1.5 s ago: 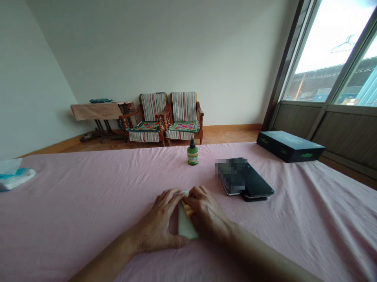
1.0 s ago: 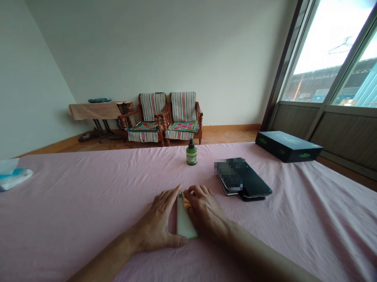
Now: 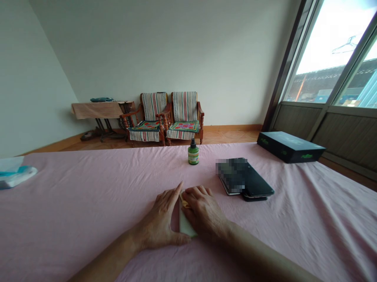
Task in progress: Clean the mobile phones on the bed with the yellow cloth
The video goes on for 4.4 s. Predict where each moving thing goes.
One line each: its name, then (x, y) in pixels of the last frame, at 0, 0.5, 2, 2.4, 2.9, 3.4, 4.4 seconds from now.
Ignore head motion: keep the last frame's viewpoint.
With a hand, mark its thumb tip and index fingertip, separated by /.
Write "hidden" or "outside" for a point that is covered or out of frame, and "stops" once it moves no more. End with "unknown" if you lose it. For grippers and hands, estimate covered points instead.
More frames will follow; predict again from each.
yellow cloth: (184, 204) (184, 210) (183, 205) (184, 205) (186, 198) (191, 196) (186, 222)
white keypad phone: (186, 219) (184, 221) (185, 220) (185, 220) (187, 216) (186, 214) (185, 211)
left hand: (189, 243)/(182, 183) (187, 243)/(183, 184) (190, 244)/(186, 189) (190, 244)/(187, 189) (190, 244)/(184, 185) unknown
right hand: (183, 205)/(180, 200) (182, 210)/(178, 207) (183, 208)/(178, 200) (183, 208)/(178, 200) (187, 203)/(183, 199) (194, 199)/(189, 200) (194, 222)/(187, 231)

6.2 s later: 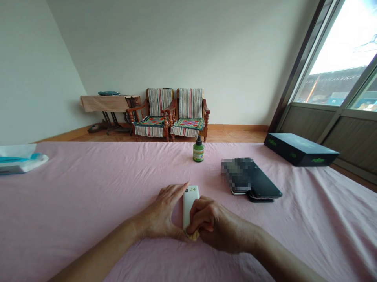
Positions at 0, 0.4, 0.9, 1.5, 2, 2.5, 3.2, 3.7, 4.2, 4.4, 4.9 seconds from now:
yellow cloth: (194, 235) (199, 234) (195, 231) (188, 219) (187, 193) (188, 192) (191, 188) (193, 186) (193, 193) (195, 202) (202, 222)
white keypad phone: (189, 206) (190, 208) (189, 206) (188, 206) (191, 212) (190, 211) (188, 215) (189, 206) (188, 203) (188, 205) (191, 206)
left hand: (189, 240)/(190, 184) (188, 241)/(189, 184) (187, 241)/(189, 184) (186, 239)/(188, 182) (188, 239)/(186, 177) (187, 240)/(186, 177) (187, 241)/(184, 176) (185, 241)/(190, 187) stops
right hand: (204, 229)/(191, 245) (216, 231)/(204, 248) (199, 230)/(188, 244) (195, 219)/(183, 227) (191, 194)/(183, 197) (190, 195)/(184, 198) (186, 191)/(180, 195) (197, 189)/(189, 192) (200, 197)/(193, 200) (201, 206)/(194, 206) (207, 224)/(200, 230)

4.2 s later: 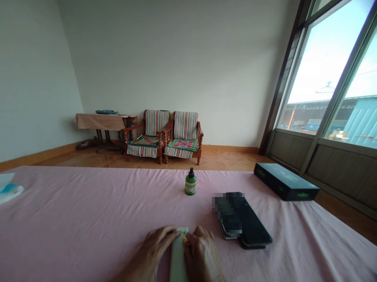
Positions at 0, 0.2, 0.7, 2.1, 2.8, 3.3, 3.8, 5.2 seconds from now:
yellow cloth: (185, 238) (186, 250) (193, 281) (204, 264) (222, 272) (226, 274) (225, 274) hidden
white keypad phone: (178, 254) (178, 256) (182, 258) (172, 244) (196, 244) (227, 206) (226, 208) (226, 211)
left hand: outside/(182, 235) outside/(182, 235) outside/(182, 234) (171, 237)/(172, 228) (198, 238)/(193, 245) (225, 203)/(223, 201) (225, 207)/(223, 205) unknown
right hand: (192, 243)/(184, 247) (193, 256)/(185, 255) outside (198, 258)/(204, 277) (219, 266)/outside (220, 268)/outside (218, 270)/outside unknown

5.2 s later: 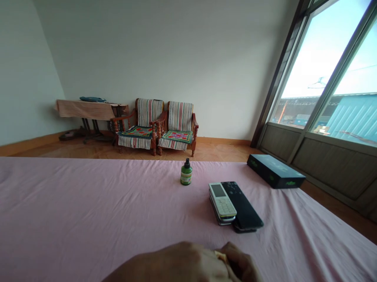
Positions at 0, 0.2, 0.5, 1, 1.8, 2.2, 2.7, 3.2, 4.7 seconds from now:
yellow cloth: hidden (221, 243) (216, 247) (225, 250) stops
white keypad phone: (222, 200) (222, 200) (222, 200) (222, 200) (221, 198) (198, 202) (130, 214) (129, 213) (131, 219)
slim black keypad phone: (224, 215) (224, 215) (224, 215) (224, 215) (224, 215) (224, 215) (224, 215) (224, 215) (192, 208)

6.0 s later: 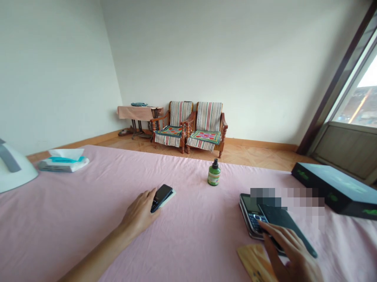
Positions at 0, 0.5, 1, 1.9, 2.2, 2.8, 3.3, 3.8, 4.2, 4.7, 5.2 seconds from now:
dark blue and silver keypad phone: (254, 214) (254, 214) (254, 214) (254, 214) (257, 212) (241, 214) (211, 223) (172, 185) (161, 192) stops
left hand: (158, 207)/(159, 188) (164, 207)/(157, 186) (165, 207)/(157, 185) (169, 206)/(161, 180) (176, 218)/(177, 196) (212, 244)/(213, 228) (211, 223)/(213, 214) (181, 197)/(178, 189) (165, 196)/(159, 193) (166, 195)/(162, 188) (167, 197)/(162, 183)
right hand: (268, 237)/(262, 224) (267, 238)/(261, 224) (268, 238)/(262, 225) (262, 231)/(266, 213) (253, 223)/(259, 208) (244, 221)/(244, 201) (221, 249)/(216, 216) (223, 245)/(218, 220) (224, 246)/(215, 225) (225, 246)/(215, 229) (224, 246)/(214, 232)

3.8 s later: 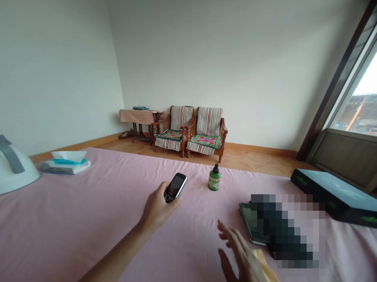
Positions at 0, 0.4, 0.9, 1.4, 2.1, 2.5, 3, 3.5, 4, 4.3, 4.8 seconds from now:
dark blue and silver keypad phone: (175, 188) (164, 196) (165, 198) (165, 198) (167, 198) (163, 200) stops
grey touchscreen phone: (252, 222) (252, 222) (252, 222) (252, 222) (252, 222) (252, 222) (249, 218) (241, 223) (207, 231) (192, 237) (164, 186)
left hand: (183, 201)/(180, 193) (167, 200)/(161, 197) (168, 199)/(163, 192) (169, 201)/(164, 187) (168, 201)/(165, 181) (195, 226)/(200, 207) (201, 238)/(207, 226) (207, 242)/(211, 229) (206, 221)/(208, 218) (205, 222)/(200, 219) (169, 188)/(167, 175)
right hand: (224, 250)/(219, 225) (225, 251)/(216, 230) (226, 251)/(217, 234) (225, 251)/(216, 236) (226, 250)/(216, 238) (252, 232)/(247, 221) (253, 238)/(244, 219) (248, 238)/(243, 223) (218, 250)/(206, 235) (209, 261)/(202, 236) (224, 251)/(213, 235)

